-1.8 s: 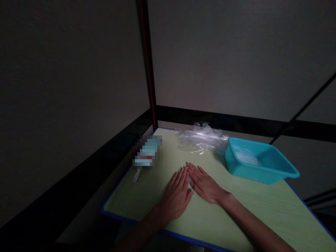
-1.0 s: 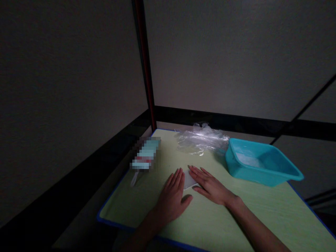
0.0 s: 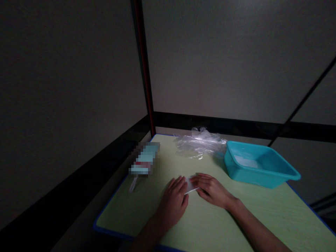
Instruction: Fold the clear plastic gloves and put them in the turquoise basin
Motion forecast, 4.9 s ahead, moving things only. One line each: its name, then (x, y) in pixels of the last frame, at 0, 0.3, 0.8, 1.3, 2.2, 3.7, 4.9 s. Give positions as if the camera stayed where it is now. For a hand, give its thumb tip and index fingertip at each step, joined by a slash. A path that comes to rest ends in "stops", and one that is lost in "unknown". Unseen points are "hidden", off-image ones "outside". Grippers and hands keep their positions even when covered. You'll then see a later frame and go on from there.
clear plastic glove: (190, 185) (191, 187) (198, 186) (208, 161) (268, 143) (244, 172) (244, 168)
turquoise plastic basin: (259, 165) (259, 165) (259, 165) (259, 165) (257, 161) (258, 177) (255, 171)
left hand: (186, 195)/(190, 184) (185, 193)/(191, 184) (194, 186)/(194, 191) unknown
right hand: (197, 191)/(191, 189) (196, 187)/(193, 187) (199, 174)/(197, 167) (211, 162)/(213, 147) (268, 150)/(262, 144) (252, 177)/(236, 172) (264, 177)/(252, 178)

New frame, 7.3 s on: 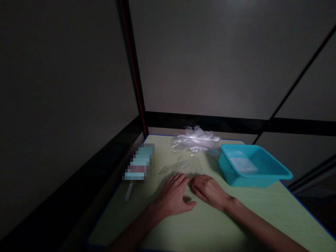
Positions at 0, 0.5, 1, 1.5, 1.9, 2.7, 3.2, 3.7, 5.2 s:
clear plastic glove: (183, 173) (183, 175) (186, 174) (188, 150) (187, 170) (191, 187) (186, 187) (184, 186) (184, 196)
left hand: (192, 201)/(192, 183) (186, 191)/(190, 193) (181, 166)/(183, 164) (175, 137)/(178, 137) (176, 176)/(179, 180) (192, 192)/(199, 188) (193, 189)/(194, 172) (178, 170)/(179, 158) (185, 176)/(189, 163)
right hand: (192, 188)/(193, 191) (197, 194)/(194, 187) (201, 161)/(197, 161) (202, 135)/(198, 135) (205, 182)/(200, 181) (216, 191)/(201, 177) (189, 198)/(194, 180) (188, 198)/(194, 180) (178, 173)/(183, 160)

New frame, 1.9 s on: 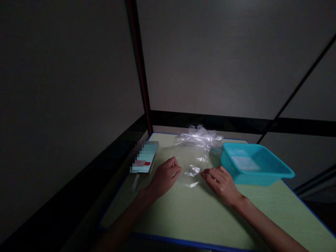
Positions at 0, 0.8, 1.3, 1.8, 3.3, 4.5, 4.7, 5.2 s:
clear plastic glove: (189, 166) (193, 182) (188, 182) (186, 181) (186, 190) (188, 188) (189, 187) (191, 186)
left hand: (178, 171)/(181, 175) (193, 186)/(200, 183) (194, 184)/(196, 169) (181, 166)/(182, 155) (187, 172)/(191, 160) (186, 168)/(187, 159) unknown
right hand: (206, 177)/(201, 176) (217, 187)/(203, 173) (191, 192)/(196, 176) (190, 193)/(196, 176) (180, 169)/(186, 157) unknown

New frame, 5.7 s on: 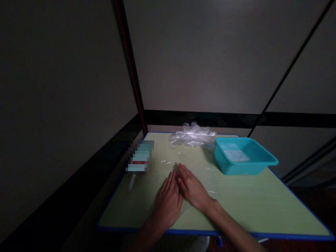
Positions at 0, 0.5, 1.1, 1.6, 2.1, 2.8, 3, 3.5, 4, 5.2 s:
left hand: (180, 191)/(180, 176) (181, 196)/(178, 178) (183, 198)/(179, 178) (186, 176)/(182, 161) (180, 152)/(178, 149) (180, 153)/(180, 153) (178, 155)/(180, 156) (175, 163)/(177, 163) (169, 172)/(176, 173) (188, 181)/(189, 168)
right hand: (179, 179)/(177, 166) (182, 190)/(183, 175) (204, 191)/(204, 174) (207, 175)/(203, 163) (202, 161)/(197, 158) (202, 159)/(197, 157) (203, 161)/(197, 157) (206, 171)/(197, 163) (203, 179)/(197, 171) (202, 181)/(202, 167)

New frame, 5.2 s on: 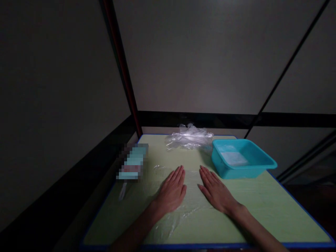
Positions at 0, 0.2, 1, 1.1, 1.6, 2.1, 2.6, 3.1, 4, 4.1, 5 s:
clear plastic glove: (186, 193) (188, 192) (182, 187) (182, 185) (183, 181) (182, 179) (184, 179) (181, 180) (178, 178) stops
right hand: (199, 187)/(199, 171) (204, 187)/(204, 171) (199, 183)/(201, 168) (198, 180)/(200, 165) (195, 170)/(197, 159) (182, 174)/(184, 162) (197, 175)/(197, 163) (191, 190)/(187, 183) (176, 193)/(176, 197) (175, 189)/(176, 192) (191, 205)/(179, 190)

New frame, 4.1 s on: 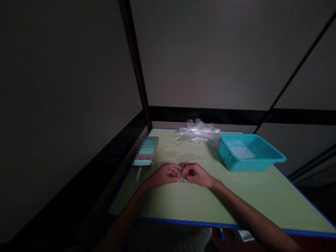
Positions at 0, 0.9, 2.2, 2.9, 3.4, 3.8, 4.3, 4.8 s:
clear plastic glove: (186, 167) (188, 166) (188, 168) (190, 168) (191, 166) (191, 165) (191, 167) (187, 174)
left hand: (180, 181)/(182, 171) (181, 178)/(187, 167) (183, 189)/(184, 171) (176, 186)/(171, 169) (174, 177)/(171, 161) (173, 166)/(172, 153) (173, 169)/(171, 156) (174, 167)/(172, 154)
right hand: (184, 176)/(184, 179) (198, 190)/(187, 177) (197, 205)/(186, 180) (224, 196)/(212, 180) (222, 200)/(211, 181) (216, 208)/(205, 185) (212, 215)/(199, 192) (192, 221)/(179, 211)

